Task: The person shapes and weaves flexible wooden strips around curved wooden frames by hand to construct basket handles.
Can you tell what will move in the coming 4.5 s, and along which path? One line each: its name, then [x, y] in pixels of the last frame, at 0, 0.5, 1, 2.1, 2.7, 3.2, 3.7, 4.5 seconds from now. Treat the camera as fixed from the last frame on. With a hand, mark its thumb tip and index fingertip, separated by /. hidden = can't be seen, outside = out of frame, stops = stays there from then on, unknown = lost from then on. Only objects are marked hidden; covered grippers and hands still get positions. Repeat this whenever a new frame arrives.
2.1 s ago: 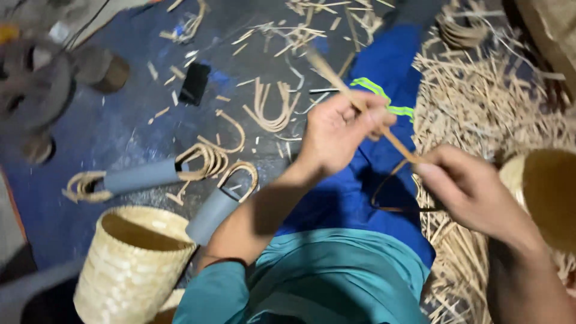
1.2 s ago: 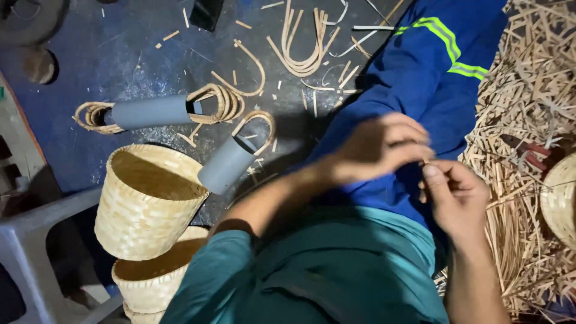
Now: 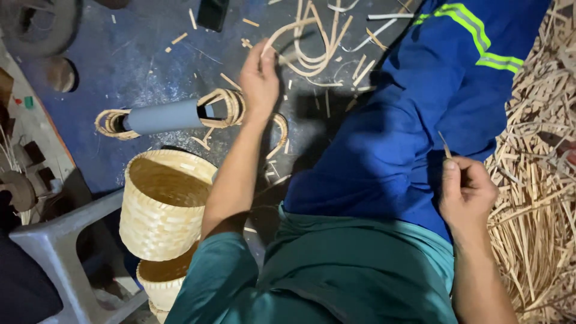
thin flexible brown binding strip: [446, 149] [486, 118] [463, 132] [446, 146] [458, 168] [499, 220] [416, 154] [491, 175]
U-shaped wooden handle frame: [286, 29] [386, 111] [409, 138] [428, 143] [401, 139] [401, 132] [403, 135] [429, 161]
left hand: [269, 50]/[267, 40] [365, 119]/[378, 113] [417, 145]/[423, 133] [427, 149]/[437, 135] [408, 148]/[407, 137] [395, 138]/[393, 128] [396, 138]/[396, 131] [415, 157]/[421, 153]
right hand: [450, 164]/[448, 163] [496, 140]/[492, 134] [478, 145]/[474, 138] [460, 160]/[447, 144] [454, 185]/[453, 175] [421, 172]/[422, 172] [437, 194]/[433, 167] [422, 143]/[432, 153]

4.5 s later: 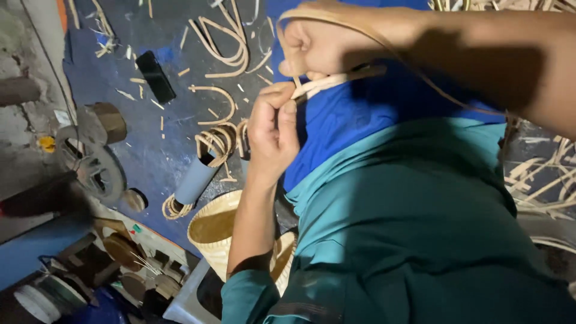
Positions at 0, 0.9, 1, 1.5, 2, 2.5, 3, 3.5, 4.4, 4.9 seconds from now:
thin flexible brown binding strip: [378, 38] [407, 64] [285, 91] [277, 76] [277, 60] [316, 127] [297, 90] [299, 105] [363, 37] [297, 94]
U-shaped wooden handle frame: [304, 89] [283, 84] [282, 92] [288, 102] [290, 99] [281, 97] [296, 105] [300, 107] [282, 96] [293, 109]
left hand: [290, 98]/[291, 91] [277, 97]/[280, 90] [275, 99]/[280, 91] [283, 108]/[275, 106] [283, 106]/[282, 97] [275, 104]/[277, 95] [293, 112]/[293, 109] [290, 118]/[288, 109] [278, 107]/[272, 109] [291, 122]/[288, 115]
right hand: [304, 70]/[320, 69] [285, 108]/[278, 108] [291, 116]/[284, 115] [282, 77]/[300, 92] [291, 81]/[309, 90] [298, 131]/[297, 120] [288, 93]/[291, 89] [284, 96]/[313, 108] [293, 121]/[281, 119] [283, 102]/[293, 98]

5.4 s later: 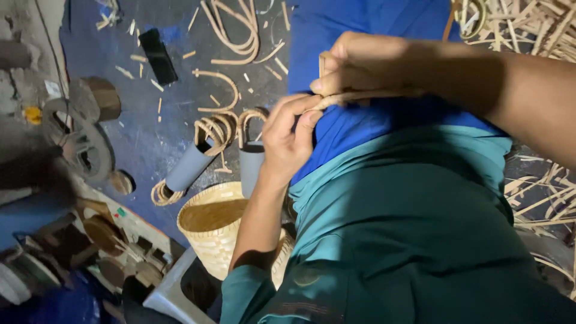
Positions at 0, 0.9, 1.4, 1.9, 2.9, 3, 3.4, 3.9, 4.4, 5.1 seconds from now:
thin flexible brown binding strip: [322, 65] [443, 50] [316, 74] [320, 81] [342, 92] [367, 93] [481, 98] [353, 86] [365, 53] outside
U-shaped wooden handle frame: [324, 102] [311, 79] [322, 96] [330, 99] [336, 92] [331, 99] [337, 98] [344, 102] [364, 70] [368, 64]
left hand: [317, 107]/[314, 98] [304, 92]/[298, 92] [317, 106]/[308, 96] [325, 105]/[326, 91] [329, 102]/[333, 90] [330, 102]/[333, 90] [339, 103]/[344, 91] [336, 116]/[327, 106] [340, 79]/[342, 70] [356, 62]/[355, 57]
right hand: [319, 75]/[331, 97] [318, 107]/[309, 100] [313, 60]/[335, 83] [334, 73]/[356, 88] [356, 113]/[351, 114] [353, 120]/[346, 113] [364, 130]/[351, 122] [334, 88]/[343, 96] [397, 55]/[385, 78] [427, 122]/[432, 106]

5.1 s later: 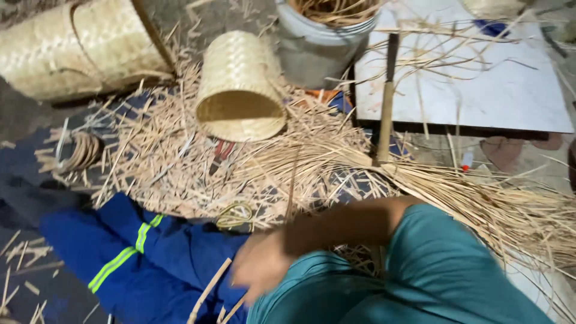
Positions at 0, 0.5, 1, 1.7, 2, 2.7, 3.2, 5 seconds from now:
thin flexible brown binding strip: [292, 184] [254, 274] outside outside outside outside [154, 302] outside
U-shaped wooden handle frame: [205, 295] outside outside outside outside outside outside outside
left hand: [196, 305]/[193, 302] [174, 323]/[168, 323] outside outside outside outside outside outside
right hand: [256, 297]/[253, 282] outside outside outside outside outside [148, 300]/[142, 292] [139, 304]/[140, 299]

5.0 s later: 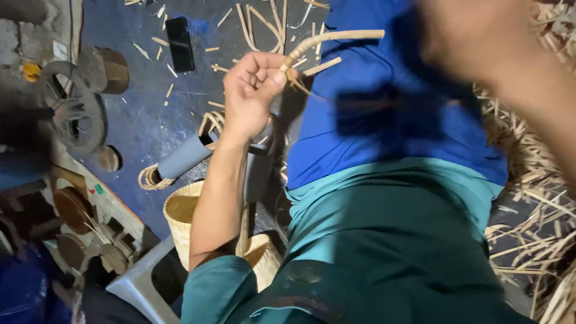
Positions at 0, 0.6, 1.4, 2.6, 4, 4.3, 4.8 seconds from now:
thin flexible brown binding strip: [360, 102] [334, 69] [353, 98] [363, 76] [354, 80] [446, 33] [396, 30]
U-shaped wooden handle frame: [292, 58] [311, 83] [300, 52] [308, 50] [314, 43] [313, 54] [346, 74]
left hand: [283, 75]/[285, 64] [306, 91]/[302, 82] [290, 71]/[291, 60] [296, 64]/[297, 56] [299, 64]/[300, 52] [309, 71]/[310, 61] [328, 80]/[324, 64]
right hand: [407, 39]/[411, 35] [307, 65]/[308, 61] [365, 55]/[360, 43] [416, 5]/[421, 8] [422, 9]/[432, 5] [322, 75]/[327, 74] [323, 47]/[339, 47]

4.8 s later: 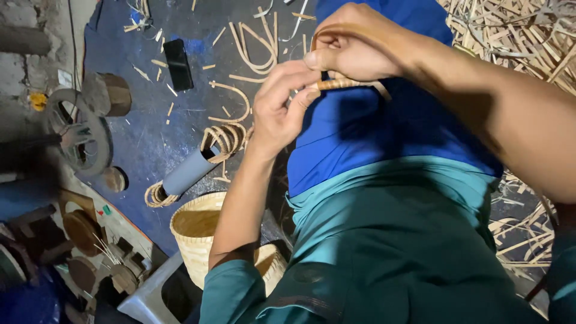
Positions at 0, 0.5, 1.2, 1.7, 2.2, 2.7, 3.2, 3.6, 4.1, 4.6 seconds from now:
thin flexible brown binding strip: [378, 43] [369, 75] [409, 123] [443, 132] [413, 145] [339, 67] [314, 96] [294, 99] [306, 67] [311, 87]
U-shaped wooden handle frame: [333, 85] [290, 45] [302, 112] [321, 97] [314, 65] [333, 92] [315, 81] [279, 82] [306, 99] [307, 69]
left hand: [317, 91]/[312, 76] [284, 69]/[280, 64] [305, 142]/[316, 125] [309, 110]/[312, 93] [284, 85]/[289, 65] [315, 95]/[324, 83] [301, 92]/[307, 73] [263, 95]/[268, 84] [292, 103]/[296, 98] [290, 81]/[294, 68]
right hand: [311, 60]/[326, 60] [421, 22]/outside [330, 150]/[336, 150] [332, 116]/[328, 105] [330, 101]/[331, 102] [340, 52]/[345, 50] [327, 120]/[319, 110] [313, 121]/[316, 125] [324, 51]/[330, 42] [325, 110]/[322, 104]

